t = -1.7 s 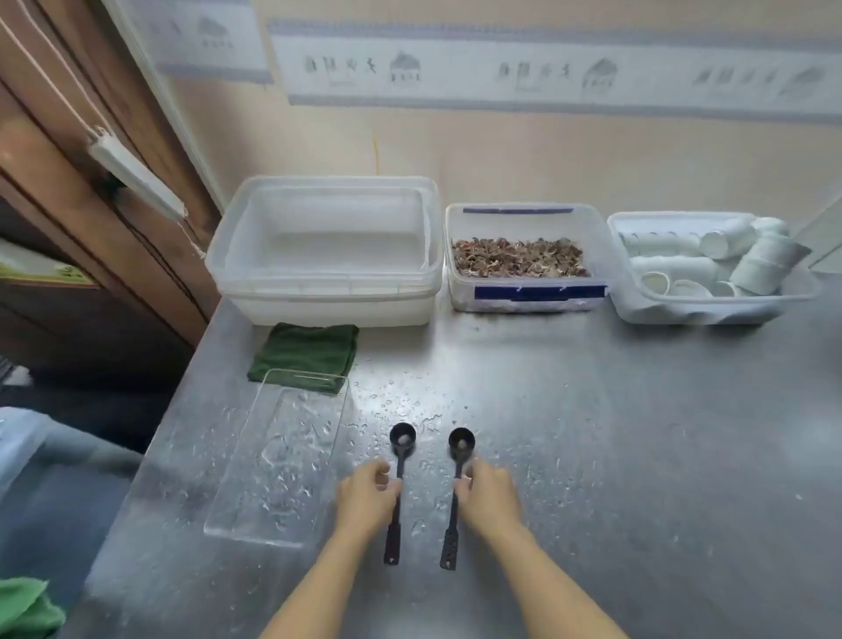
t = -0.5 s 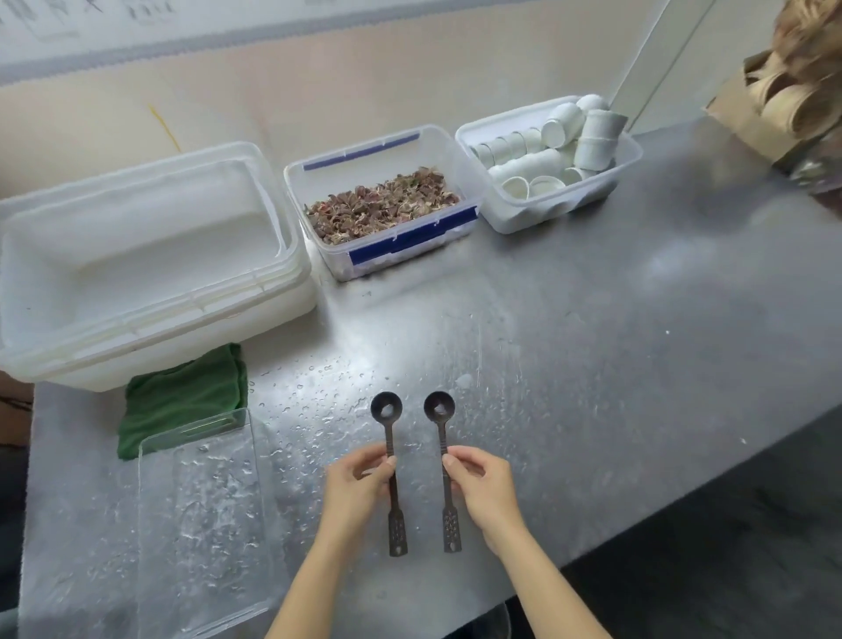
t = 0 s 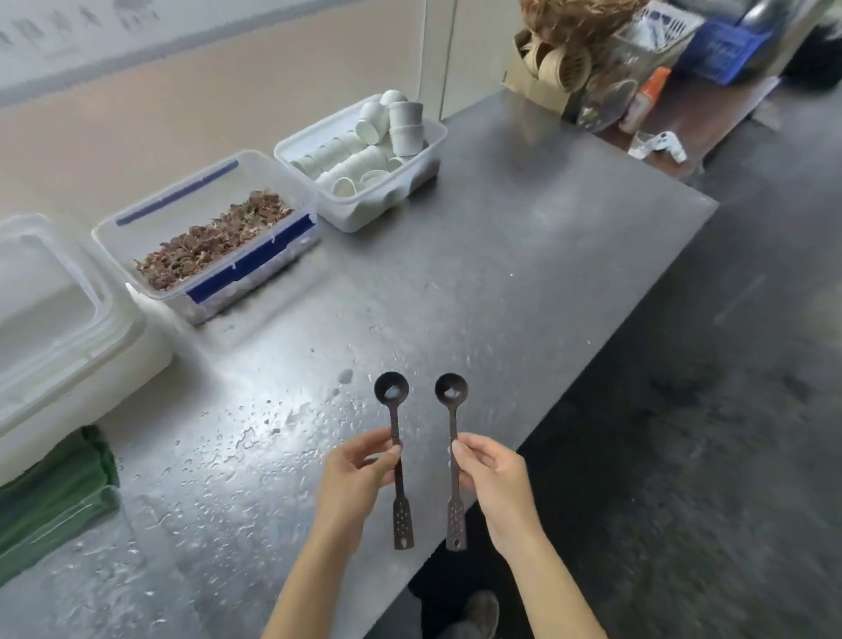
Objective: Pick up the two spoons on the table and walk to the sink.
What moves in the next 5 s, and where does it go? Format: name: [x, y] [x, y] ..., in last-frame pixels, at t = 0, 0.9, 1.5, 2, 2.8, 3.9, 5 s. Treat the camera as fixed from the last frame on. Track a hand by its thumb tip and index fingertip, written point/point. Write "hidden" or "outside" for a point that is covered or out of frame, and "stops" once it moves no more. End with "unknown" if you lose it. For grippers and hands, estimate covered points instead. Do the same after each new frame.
dark brown long-handled measuring spoon: [397, 461] outside outside outside outside hidden hidden
dark brown long-handled measuring spoon: [454, 461] outside outside outside hidden hidden hidden
left hand: [399, 450]/[398, 432] outside outside outside unknown
right hand: [455, 446]/[452, 435] outside outside outside unknown

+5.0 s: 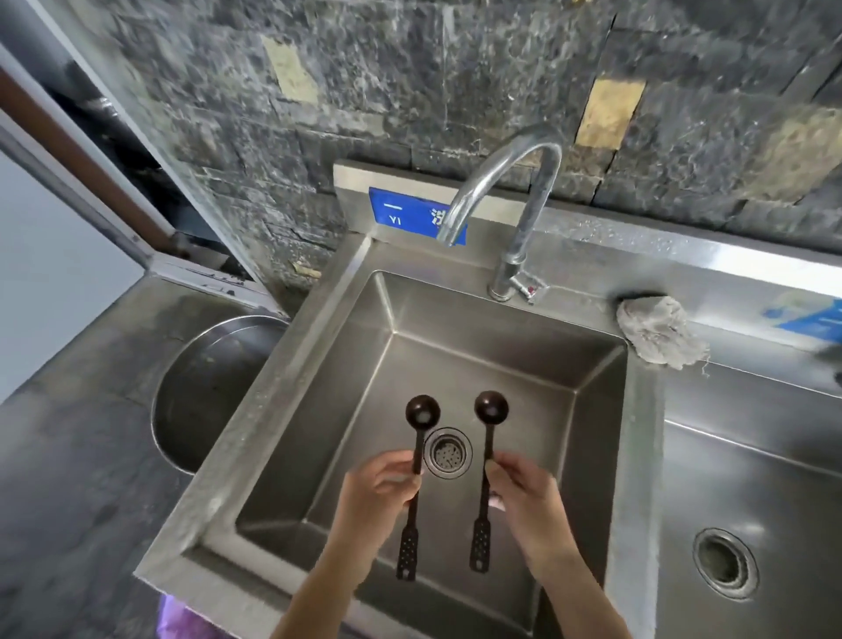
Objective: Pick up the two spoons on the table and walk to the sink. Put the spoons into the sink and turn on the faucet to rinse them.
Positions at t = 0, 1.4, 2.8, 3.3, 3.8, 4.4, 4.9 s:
dark brown long-handled measuring spoon: [414, 486] [384, 359] stops
dark brown long-handled measuring spoon: [485, 481] [414, 371] [416, 344] stops
left hand: [418, 482]/[418, 460] [390, 383]/[394, 368] [463, 296]/[465, 258] [500, 299]/[503, 238] [504, 302]/[504, 239] [506, 304]/[505, 240] [463, 321]/[462, 302]
right hand: [489, 469]/[477, 462] [424, 371]/[421, 368] [506, 321]/[526, 310] [520, 281]/[528, 286] [529, 291]/[536, 285] [531, 295]/[534, 287] [484, 328]/[511, 321]

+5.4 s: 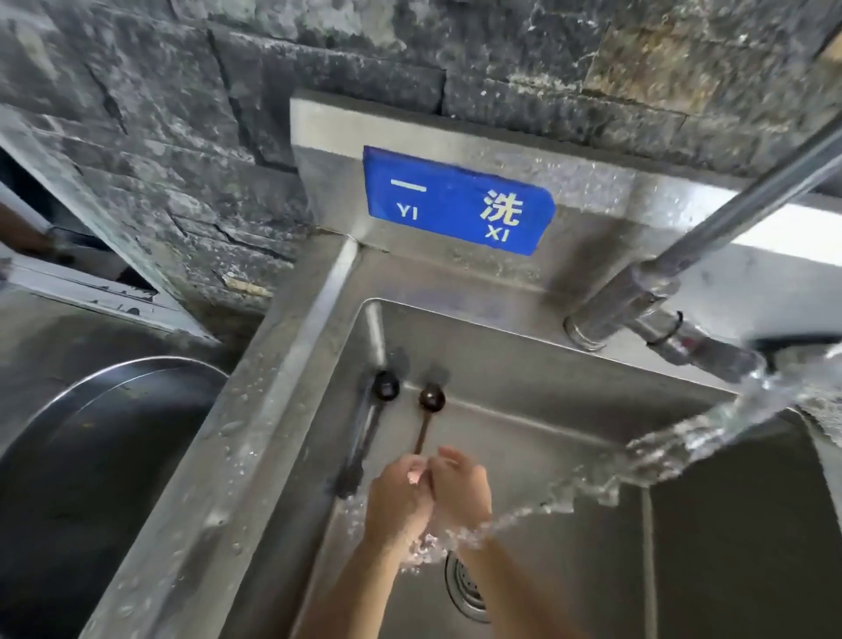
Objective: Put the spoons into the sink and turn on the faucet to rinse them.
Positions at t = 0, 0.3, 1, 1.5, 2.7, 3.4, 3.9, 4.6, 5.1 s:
dark brown long-handled measuring spoon: [420, 445] [411, 444] [409, 441] [408, 444] outside outside outside outside outside
left hand: [427, 467]/[432, 473] [408, 467]/[416, 461] [392, 463]/[395, 452] [388, 461]/[409, 473] outside outside outside [495, 629]/[506, 605] outside
right hand: [436, 460]/[435, 450] [419, 457]/[428, 445] [408, 449]/[412, 443] [410, 451]/[406, 442] outside outside outside outside outside

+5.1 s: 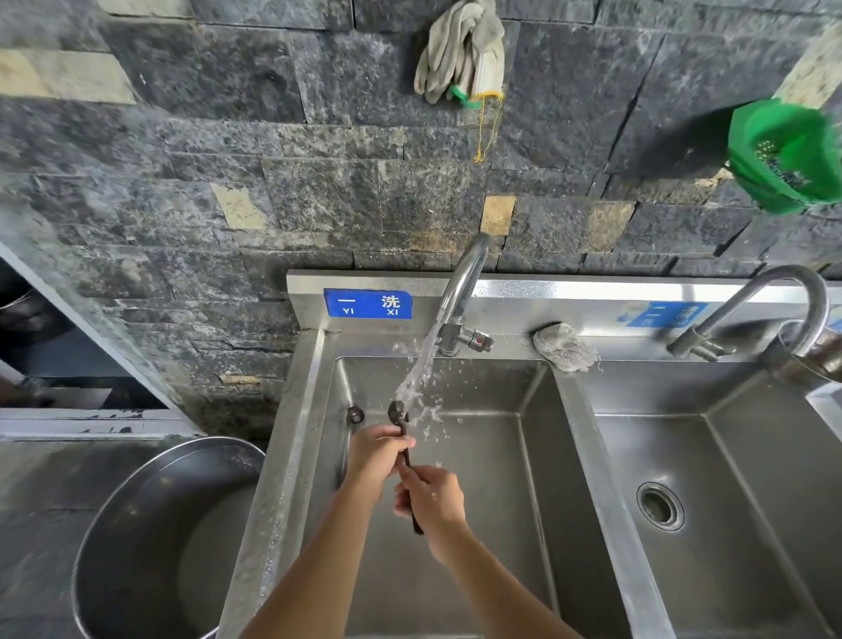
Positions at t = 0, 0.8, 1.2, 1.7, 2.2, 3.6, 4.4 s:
dark brown long-handled measuring spoon: [408, 466] [406, 438] [411, 369] [409, 343] [413, 418] [408, 480] [402, 420]
left hand: [414, 447]/[410, 436] [402, 422]/[401, 407] [409, 353]/[407, 340] [406, 326]/[403, 316] [411, 400]/[408, 388] [407, 461]/[407, 448] [398, 406]/[399, 390]
right hand: [401, 470]/[393, 481] [410, 481]/[401, 483] [418, 433]/[411, 431] [417, 396]/[405, 402] [419, 472]/[410, 477] [416, 550]/[414, 546] [411, 482]/[409, 477]

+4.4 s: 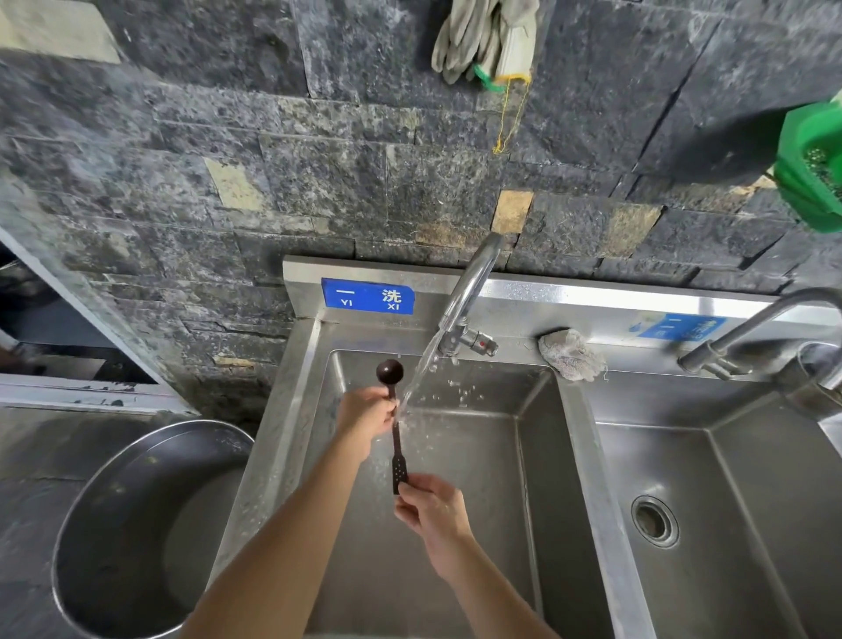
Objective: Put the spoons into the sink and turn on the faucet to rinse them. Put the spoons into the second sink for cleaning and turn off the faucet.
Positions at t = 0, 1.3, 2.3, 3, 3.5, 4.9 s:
dark brown long-handled measuring spoon: [396, 427] [401, 433] [428, 486] [476, 469] [583, 474] [642, 464]
left hand: [392, 411]/[394, 395] [403, 412]/[403, 400] [417, 461]/[420, 450] [469, 454]/[474, 448] [573, 452]/[571, 445] [644, 466]/[658, 458]
right hand: [401, 494]/[399, 488] [406, 487]/[393, 486] [448, 542]/[433, 542] [482, 542]/[478, 533] [595, 512]/[597, 527] [642, 464]/[631, 462]

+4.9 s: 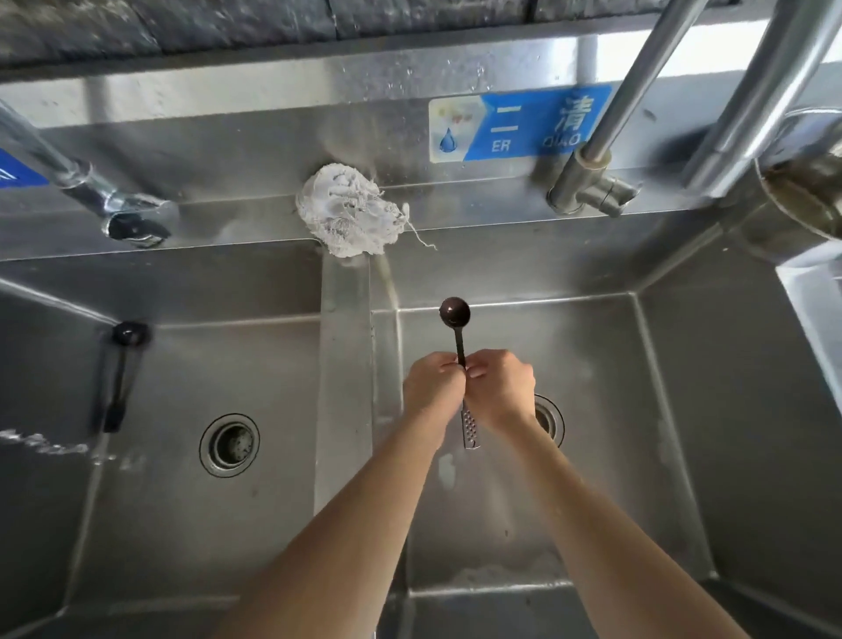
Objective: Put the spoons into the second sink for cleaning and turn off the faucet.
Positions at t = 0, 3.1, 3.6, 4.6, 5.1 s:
dark brown long-handled measuring spoon: [121, 377] [121, 377] [116, 378] outside outside
left hand: [463, 377]/[482, 364] [50, 424]/[56, 414] [85, 434]/[98, 413] outside outside
right hand: [465, 372]/[455, 370] [72, 375]/[79, 384] [106, 388]/[122, 382] outside outside

